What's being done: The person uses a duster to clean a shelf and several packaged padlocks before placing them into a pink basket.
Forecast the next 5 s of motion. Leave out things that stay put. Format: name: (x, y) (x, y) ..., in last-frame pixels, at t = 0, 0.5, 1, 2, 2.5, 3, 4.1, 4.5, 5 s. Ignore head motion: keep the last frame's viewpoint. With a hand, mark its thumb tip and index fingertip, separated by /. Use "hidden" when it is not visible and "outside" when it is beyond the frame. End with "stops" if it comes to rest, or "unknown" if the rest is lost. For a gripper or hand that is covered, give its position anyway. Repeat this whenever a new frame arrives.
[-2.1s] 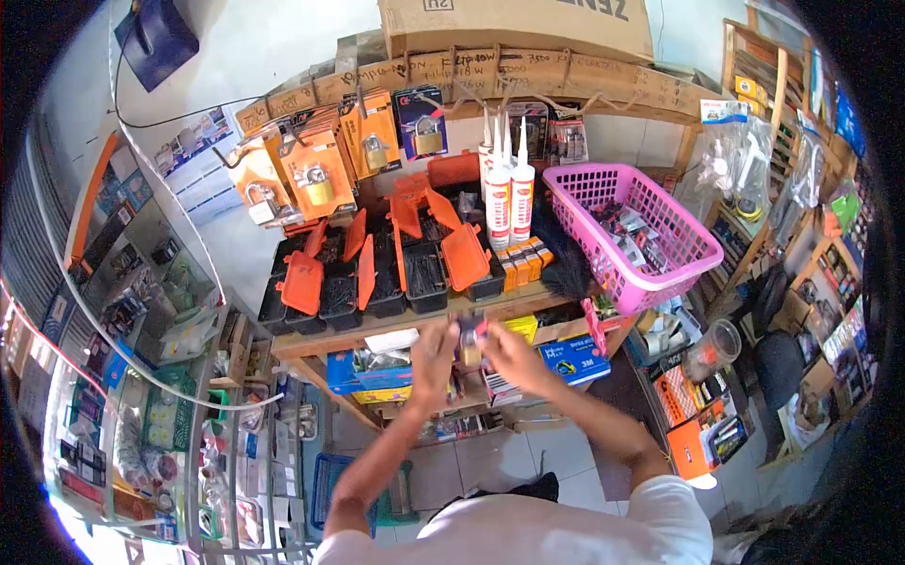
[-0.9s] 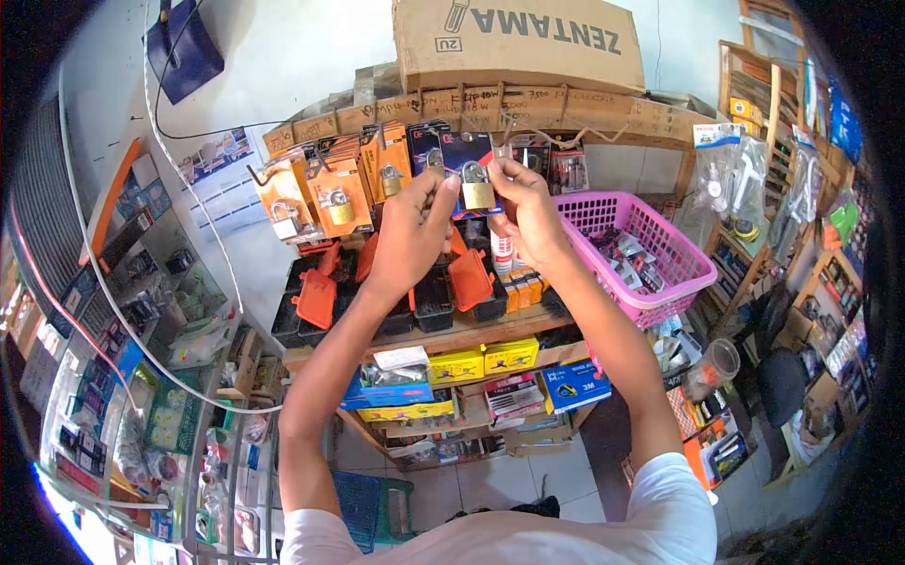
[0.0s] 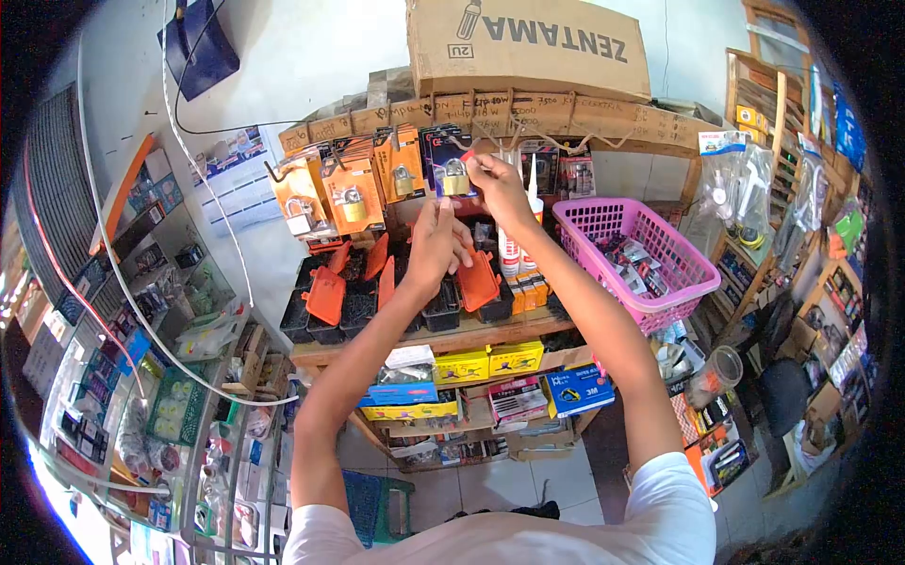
black feather duster with pink handle: (554, 290) (554, 290) (554, 290) (554, 290) (554, 290) (554, 290) (501, 354) (479, 355) (474, 372)
brass padlock on dark blue card: hidden hidden hidden (624, 206) (591, 290) (494, 300) (456, 301) (442, 309) hidden
left hand: (450, 201)/(460, 208) (487, 214)/(493, 220) (570, 324)/(564, 320) (626, 271)/(615, 249) (574, 274)/(603, 300) (463, 279)/(517, 291) (446, 287)/(472, 274) (432, 297)/(473, 285) (424, 296)/(472, 277)
right hand: (470, 161)/(464, 175) (460, 159)/(461, 163) (596, 255)/(605, 256) (629, 200)/(633, 197) (620, 283)/(629, 279) (589, 350)/(579, 359) (553, 448)/(544, 434) (547, 447)/(540, 433) (553, 444)/(545, 426)

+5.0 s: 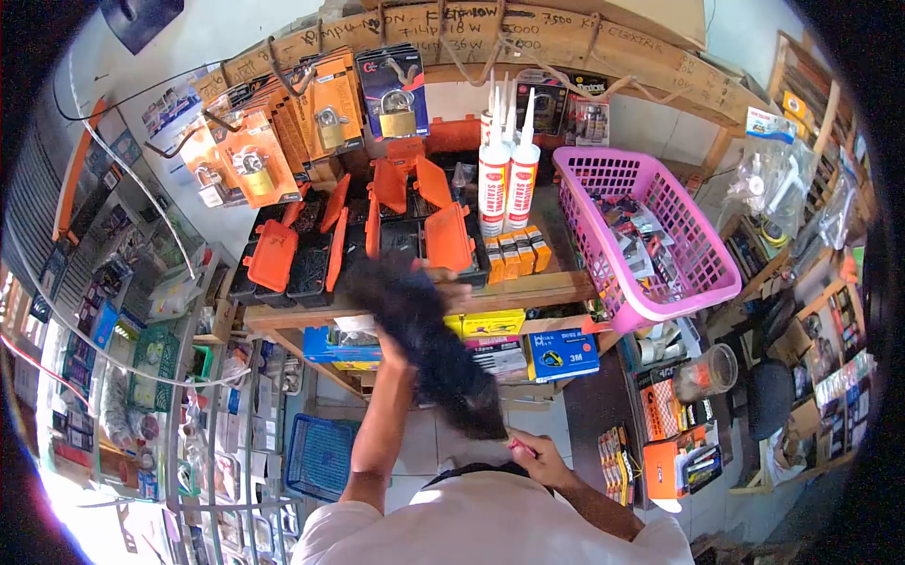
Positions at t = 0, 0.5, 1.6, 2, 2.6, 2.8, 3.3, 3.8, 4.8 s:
black feather duster with pink handle: (436, 353) (437, 355) (435, 354) (437, 344) (617, 269) (570, 260) (560, 265) (563, 274) (563, 274)
brass padlock on dark blue card: hidden hidden (421, 274) (417, 281) (410, 292) (415, 292) (407, 297) (422, 297) (425, 133)
left hand: (363, 282)/(428, 256) (381, 279)/(411, 261) (353, 279)/(405, 246) (357, 284)/(410, 257) (353, 282)/(407, 249) (362, 278)/(414, 248) (364, 282)/(406, 257) (401, 279)/(410, 261) (427, 201)/(369, 108)
right hand: (516, 448)/(512, 423) (518, 451)/(516, 425) (507, 449)/(503, 432) (507, 446)/(504, 427) (585, 392)/(582, 382) (587, 359)/(590, 342) (592, 322)/(572, 321) (535, 397)/(508, 397) (451, 182)/(447, 195)

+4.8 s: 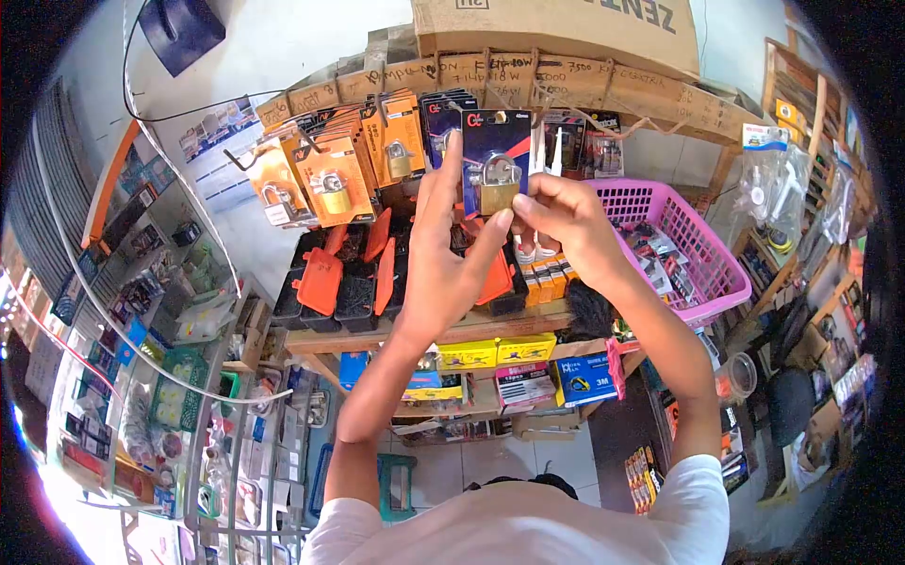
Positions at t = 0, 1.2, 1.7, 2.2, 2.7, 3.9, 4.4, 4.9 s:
black feather duster with pink handle: (590, 308) (590, 308) (590, 308) (590, 308) (590, 308) (590, 308) (589, 284) (587, 347)
brass padlock on dark blue card: (496, 165) (460, 144) stops
brass padlock on dark blue card: hidden hidden hidden hidden hidden (648, 277) (496, 378) (437, 409)
left hand: (499, 219)/(453, 142) (507, 233)/(435, 170) (563, 296)/(526, 227) (668, 360)/(676, 307) (680, 333)/(680, 283) (647, 260)/(647, 266) (482, 356)/(496, 359) (415, 392)/(432, 386)
right hand: (519, 203)/(513, 215) (479, 163)/(479, 185) (565, 227)/(563, 225) (641, 223)/(648, 224) (643, 225)/(646, 225) (694, 390)/(673, 378) (616, 336)/(594, 344) (567, 427)/(558, 450)

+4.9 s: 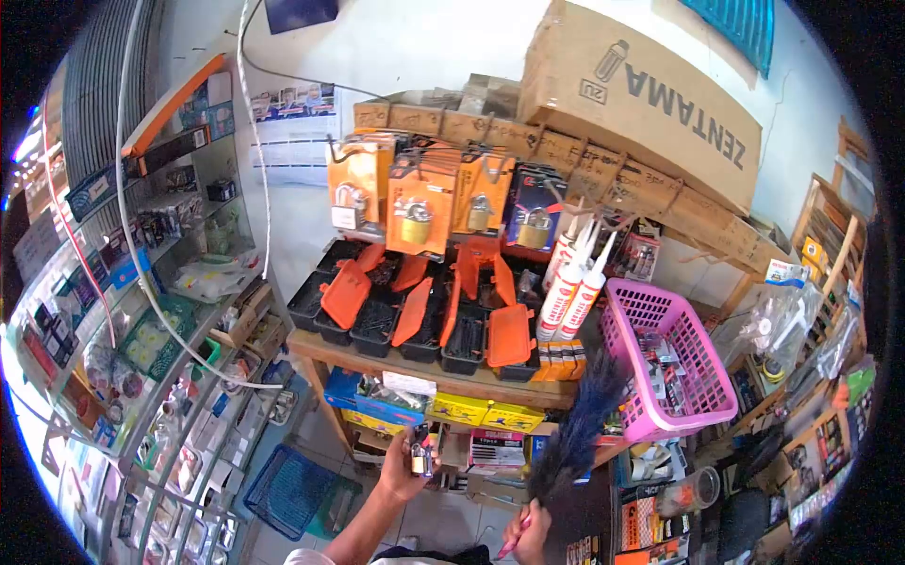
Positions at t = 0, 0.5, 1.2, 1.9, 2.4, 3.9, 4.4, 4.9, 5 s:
black feather duster with pink handle: (577, 431) (399, 489) (377, 497) (373, 497) (369, 503) (454, 463) (595, 386) (594, 374) (595, 373)
brass padlock on dark blue card: (423, 451) hidden hidden hidden (349, 456) (368, 456) (371, 452) (380, 447) (387, 447)
left hand: (407, 429)/(425, 428) (329, 433)/(369, 418) (319, 438)/(352, 424) (332, 446)/(346, 437) (325, 442)/(346, 433) (343, 434)/(373, 427) (348, 425)/(378, 433) (368, 426)/(379, 432) (376, 424)/(385, 431)
right hand: (539, 498)/(524, 517) (445, 538)/(451, 553) (432, 543)/(433, 552) (431, 542)/(445, 556) (436, 540)/(449, 553) (496, 524)/(498, 535) (600, 421)/(605, 409) (619, 411)/(597, 411) (619, 417)/(597, 415)

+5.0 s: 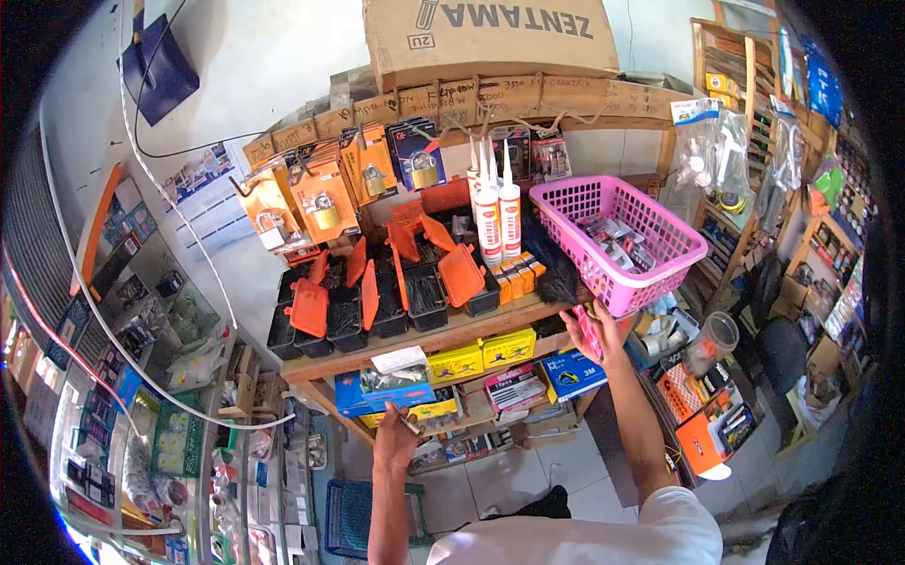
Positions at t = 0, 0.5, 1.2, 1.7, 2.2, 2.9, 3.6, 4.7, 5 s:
brass padlock on dark blue card: (404, 421) (442, 380) (461, 162) (431, 171) (421, 166) stops
brass padlock on dark blue card: hidden hidden hidden hidden hidden hidden (579, 220) (499, 312) (439, 386)
left hand: (385, 406)/(396, 408) (417, 355)/(426, 350) (442, 177)/(429, 153) (444, 208)/(408, 178) (496, 266)/(458, 224) (637, 300)/(631, 262) (644, 270)/(631, 243) (467, 300)/(506, 288) (402, 379)/(443, 362)
right hand: (597, 300)/(576, 308) (504, 399)/(497, 403) (476, 187)/(467, 199) (443, 183)/(441, 201) (470, 235)/(500, 250) (588, 221)/(598, 221) (585, 212)/(588, 214) (608, 317)/(591, 330) (581, 335)/(573, 340)

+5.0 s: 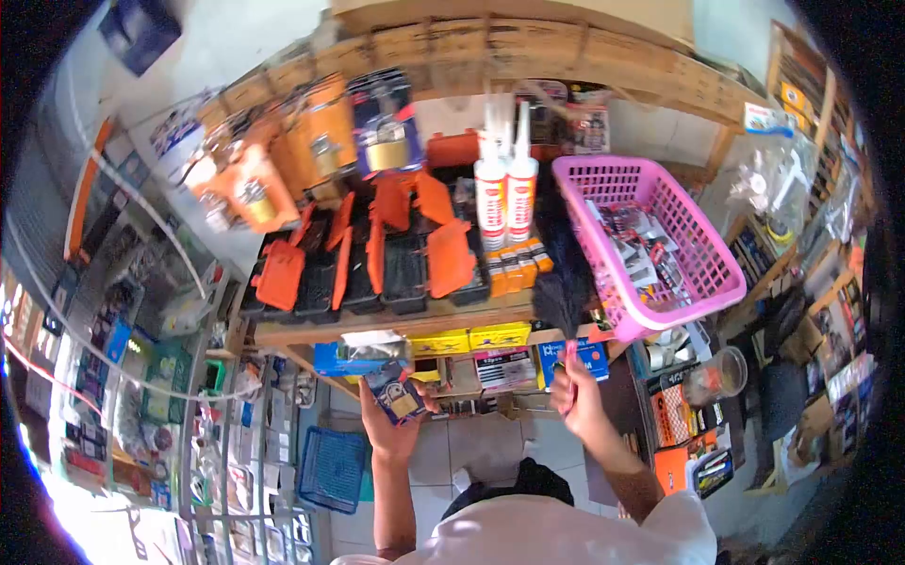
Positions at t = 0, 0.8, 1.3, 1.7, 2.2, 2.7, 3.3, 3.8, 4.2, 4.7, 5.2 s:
black feather duster with pink handle: (563, 282) (392, 436) (415, 425) (431, 420) (422, 431) (430, 420) (462, 381) (457, 410) (584, 286) (575, 280) (575, 280)
brass padlock on dark blue card: (396, 394) (371, 415) (357, 426) (370, 408) (382, 392) (397, 372) (412, 372) (434, 360) (435, 371) (451, 391) (433, 328)
left hand: (358, 380)/(404, 369) (315, 409)/(335, 387) (340, 409)/(359, 385) (367, 390)/(380, 368) (366, 393)/(385, 371) (375, 374)/(392, 353) (382, 353)/(411, 331) (389, 356)/(410, 332) (414, 357)/(431, 346) (430, 382)/(437, 377) (398, 316)/(405, 302)
right hand: (573, 359)/(563, 361) (488, 485)/(476, 469) (510, 477)/(500, 466) (527, 468)/(515, 458) (527, 466)/(516, 452) (539, 463)/(528, 447) (543, 457)/(536, 440) (547, 458)/(537, 446) (605, 386)/(591, 366) (592, 347)/(569, 338) (467, 352)/(454, 342)

